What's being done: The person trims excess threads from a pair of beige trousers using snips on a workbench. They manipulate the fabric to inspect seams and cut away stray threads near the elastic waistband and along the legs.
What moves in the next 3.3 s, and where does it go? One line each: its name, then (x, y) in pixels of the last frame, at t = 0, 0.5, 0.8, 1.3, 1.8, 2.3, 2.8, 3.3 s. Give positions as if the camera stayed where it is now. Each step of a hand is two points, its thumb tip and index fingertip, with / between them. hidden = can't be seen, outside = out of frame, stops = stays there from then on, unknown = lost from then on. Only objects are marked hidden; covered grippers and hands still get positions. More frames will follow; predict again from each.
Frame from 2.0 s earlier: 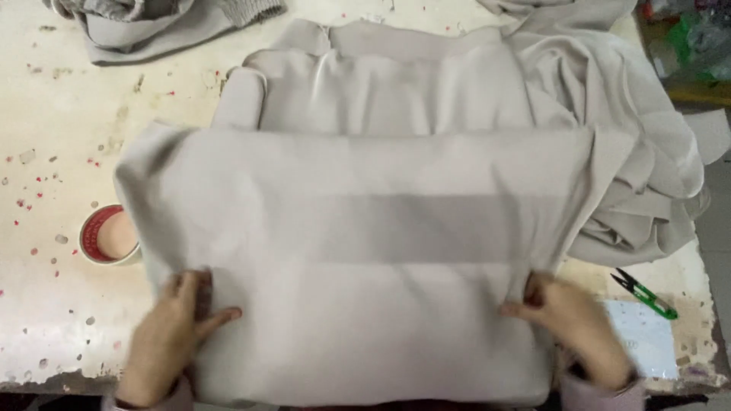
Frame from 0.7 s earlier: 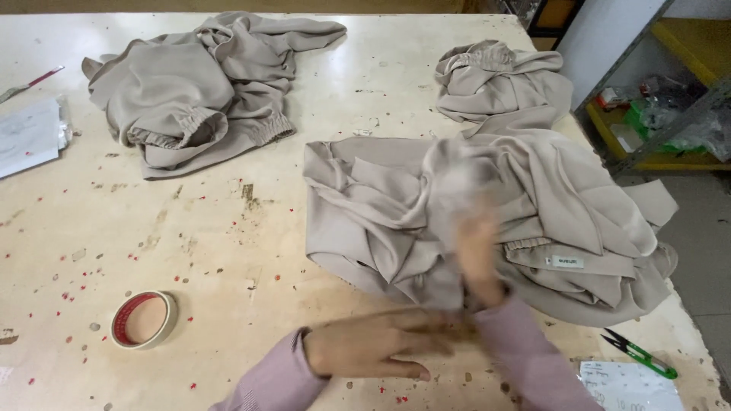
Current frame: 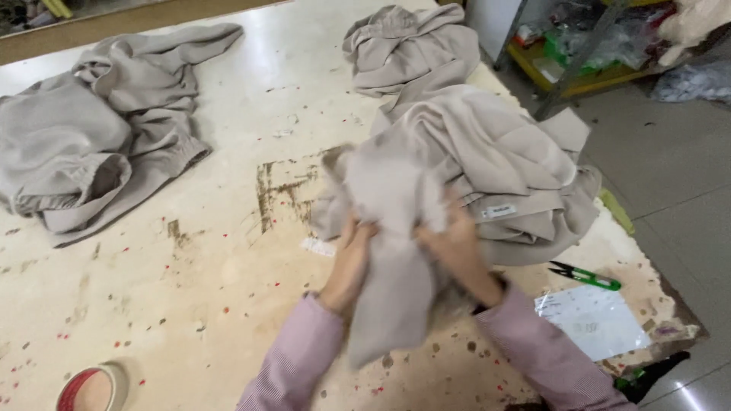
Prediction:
beige folded garment: (391, 234) (453, 176) (425, 175) stops
long flared beige garment: (86, 183) (86, 183) (86, 183) (107, 176) (240, 254) (290, 294) (268, 245) (289, 242)
crumpled beige trousers: (46, 131) (46, 131) (46, 131) (46, 131) (46, 131) (99, 210) (141, 250) (141, 250)
left hand: (382, 217)/(366, 199) (339, 206)/(346, 196) (154, 228)/(136, 204) (169, 183)/(151, 167) (286, 374)/(305, 314) (224, 311)/(226, 293) (167, 263)/(182, 246) (190, 308)/(189, 301)
right hand: (416, 228)/(436, 193) (449, 173)/(457, 139) (388, 224)/(388, 189) (365, 271)/(355, 246) (352, 267)/(337, 227) (409, 217)/(400, 213) (342, 23)/(328, 21) (439, 276)/(450, 267)

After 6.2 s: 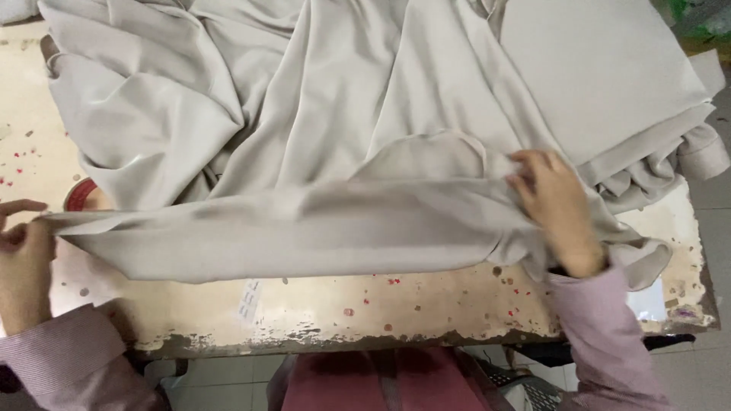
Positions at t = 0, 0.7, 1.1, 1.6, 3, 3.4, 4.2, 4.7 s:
long flared beige garment: (383, 160) (365, 163) (370, 168) (392, 188) (378, 172) (372, 163) (427, 122) (450, 87)
left hand: (39, 229)/(40, 213) (14, 265)/(43, 252) (55, 242)/(54, 246) (175, 292)/(169, 283) (130, 330)/(118, 322) (117, 291)/(101, 279) (379, 180)/(377, 164) (271, 100)/(258, 111)
right hand: (504, 188)/(505, 164) (494, 186)/(473, 182) (477, 179)/(470, 167) (574, 218)/(583, 192) (322, 270)/(325, 266) (360, 229)/(357, 226) (401, 205)/(401, 180) (483, 180)/(493, 200)

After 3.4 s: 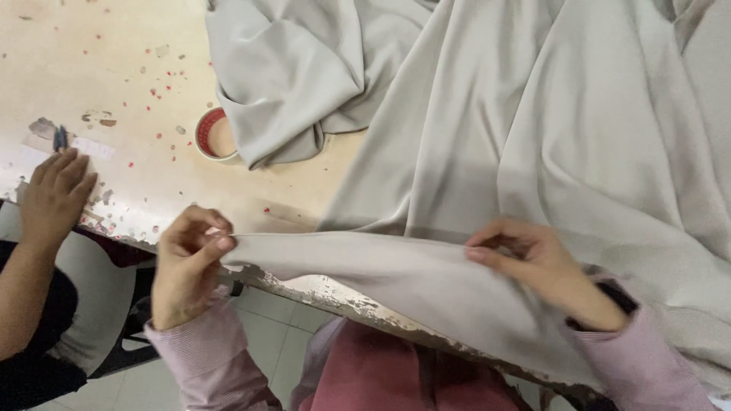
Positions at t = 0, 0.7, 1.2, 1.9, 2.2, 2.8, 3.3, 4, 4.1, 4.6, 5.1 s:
long flared beige garment: (514, 194) (644, 185) (713, 154) (684, 173) (710, 170) (623, 171) (590, 170) (572, 168) (570, 165) (547, 166) (549, 166)
left hand: (232, 246)/(222, 231) (556, 240)/(561, 220) (471, 121)/(447, 127) (575, 211)/(573, 207) (494, 213)/(481, 217) (531, 227)/(532, 206) (449, 175)/(449, 161) (400, 134)/(401, 129) (398, 141)/(388, 150) (387, 148)/(384, 151) (381, 154)/(384, 169)
right hand: (471, 258)/(467, 253) (557, 266)/(566, 236) (693, 276)/(694, 304) (595, 281)/(589, 262) (689, 298)/(699, 309) (552, 245)/(552, 224) (604, 283)/(592, 250) (566, 282)/(560, 265) (592, 297)/(589, 281) (656, 236)/(653, 234) (685, 249)/(685, 243)

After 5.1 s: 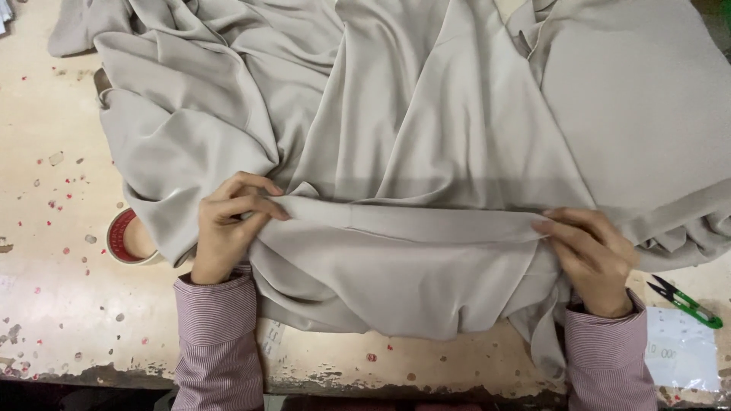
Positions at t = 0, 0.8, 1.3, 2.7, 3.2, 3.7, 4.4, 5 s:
long flared beige garment: (423, 183) (433, 181) (417, 184) (406, 190) (409, 191) (450, 192) (412, 191) (413, 177)
green thread snips: (685, 303) (685, 303) (685, 303) (685, 303) (685, 303) (692, 300) (489, 251) (440, 233)
left hand: (277, 204)/(282, 217) (419, 248)/(425, 239) (330, 187)/(333, 190) (386, 227)/(398, 220) (411, 246)/(424, 240) (402, 223)/(395, 229) (417, 234)/(415, 234) (412, 213)/(418, 214)
right hand: (546, 225)/(543, 221) (454, 276)/(445, 261) (507, 269)/(497, 237) (444, 239)/(441, 242) (440, 238)/(433, 235) (700, 299)/(724, 284) (474, 244)/(479, 211) (434, 223)/(431, 204)

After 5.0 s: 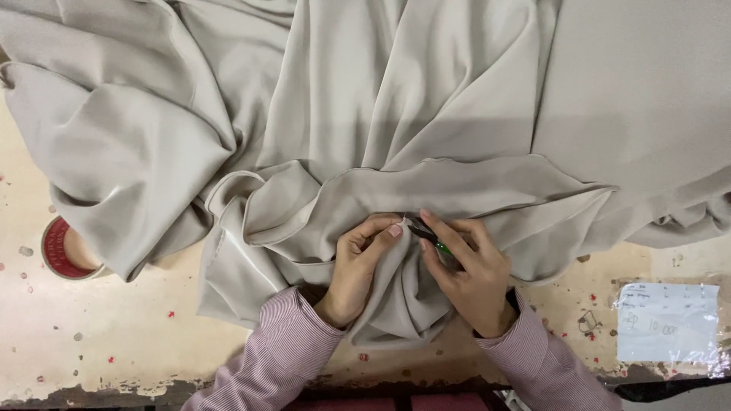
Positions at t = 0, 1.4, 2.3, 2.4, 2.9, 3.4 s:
green thread snips: (434, 241) (449, 235) (439, 231) (439, 232) (446, 235) (440, 235)
right hand: (428, 235)/(423, 215) (431, 232)/(439, 211) (428, 228)/(428, 210) (428, 230)/(428, 213) (433, 229)/(436, 214) (427, 234)/(426, 216)

